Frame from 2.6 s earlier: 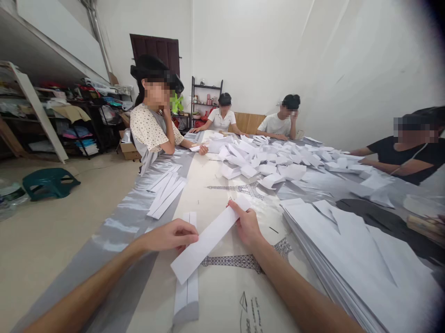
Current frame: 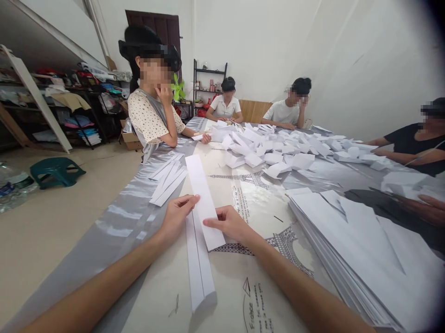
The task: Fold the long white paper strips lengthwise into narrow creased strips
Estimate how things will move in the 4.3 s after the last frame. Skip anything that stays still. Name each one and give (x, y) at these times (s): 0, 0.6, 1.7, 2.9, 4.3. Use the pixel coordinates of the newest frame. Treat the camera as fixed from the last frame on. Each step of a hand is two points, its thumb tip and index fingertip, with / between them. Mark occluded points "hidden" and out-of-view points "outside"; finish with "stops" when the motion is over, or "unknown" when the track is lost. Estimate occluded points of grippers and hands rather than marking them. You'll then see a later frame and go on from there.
long white paper strip: (203, 199) (190, 196) (187, 198) (198, 197) (217, 218)
left hand: (199, 197)/(193, 211) (174, 179)/(172, 184) (167, 174)/(162, 183) (196, 197)/(189, 211) (193, 188)/(190, 201)
right hand: (205, 222)/(209, 229) (206, 230)/(206, 236) (207, 232)/(207, 233) (205, 224)/(201, 223) (212, 222)/(208, 218)

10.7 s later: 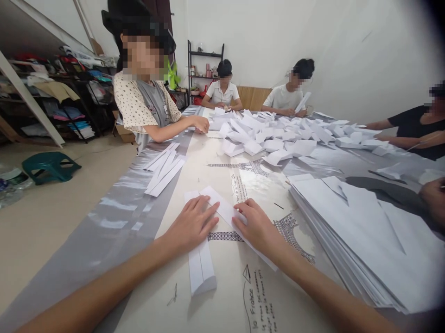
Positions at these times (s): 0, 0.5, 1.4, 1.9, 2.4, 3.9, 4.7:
long white paper strip: (236, 222) (234, 225) (232, 225) (234, 237) (234, 237) (228, 235) (230, 235)
left hand: (216, 220)/(221, 205) (215, 219)/(218, 205) (214, 218)/(218, 204) (212, 217)/(217, 209) (212, 215)/(214, 213) (211, 217)/(220, 207) (212, 215)/(219, 202)
right hand: (239, 218)/(235, 214) (241, 219)/(231, 212) (234, 222)/(223, 218) (233, 219)/(217, 217) (223, 235)/(213, 212) (221, 236)/(212, 214) (221, 237)/(212, 217)

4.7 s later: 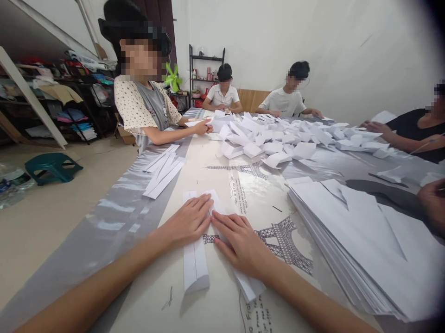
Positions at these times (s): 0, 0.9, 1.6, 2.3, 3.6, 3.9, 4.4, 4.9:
left hand: (209, 217)/(217, 204) (213, 218)/(215, 202) (221, 229)/(216, 202) (217, 229)/(215, 201) stops
right hand: (218, 240)/(209, 220) (226, 234)/(213, 221) (228, 233)/(216, 209) (234, 275)/(221, 254) (245, 309)/(233, 290) (242, 307)/(235, 294) (242, 303)/(238, 302) (242, 303)/(243, 305)

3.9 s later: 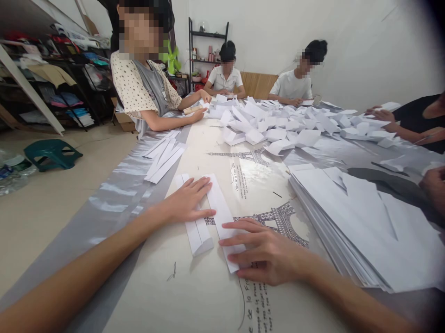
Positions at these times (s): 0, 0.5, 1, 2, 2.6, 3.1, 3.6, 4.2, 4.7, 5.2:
left hand: (215, 214)/(216, 186) (215, 214)/(216, 186) (215, 214)/(216, 186) (223, 212)/(215, 183) (221, 195)/(213, 188) (218, 196)/(213, 184) (216, 196)/(213, 184) (224, 214)/(214, 183) stops
right hand: (240, 278)/(233, 268) (240, 275)/(236, 275) (239, 276)/(240, 277) (250, 282)/(250, 287) (250, 273)/(252, 290) (232, 246)/(224, 252) (225, 239)/(214, 222) (222, 248)/(223, 231) unknown

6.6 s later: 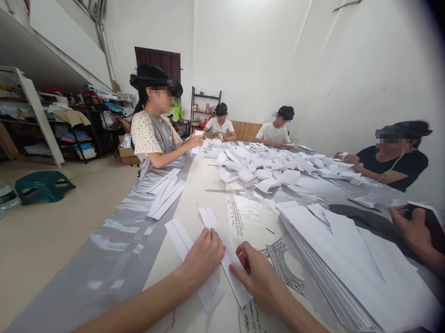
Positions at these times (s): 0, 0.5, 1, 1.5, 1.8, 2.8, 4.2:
long white paper strip: (225, 252) (225, 252) (224, 250) (224, 250) (227, 240) (223, 244) (222, 242)
creased white paper strip: (193, 261) (193, 257) (193, 257) (193, 257) (193, 257) (193, 257) (191, 245)
left hand: (222, 246)/(216, 241) (214, 247)/(213, 252) (218, 248)/(214, 248) (222, 244)/(217, 229) (220, 239)/(214, 224) (216, 244)/(220, 245) (219, 231)/(215, 236)
right hand: (237, 266)/(239, 261) (238, 269)/(247, 274) (239, 270)/(248, 276) (240, 267)/(250, 275) (244, 253)/(252, 266) (241, 268)/(240, 264) (239, 265)/(224, 247)

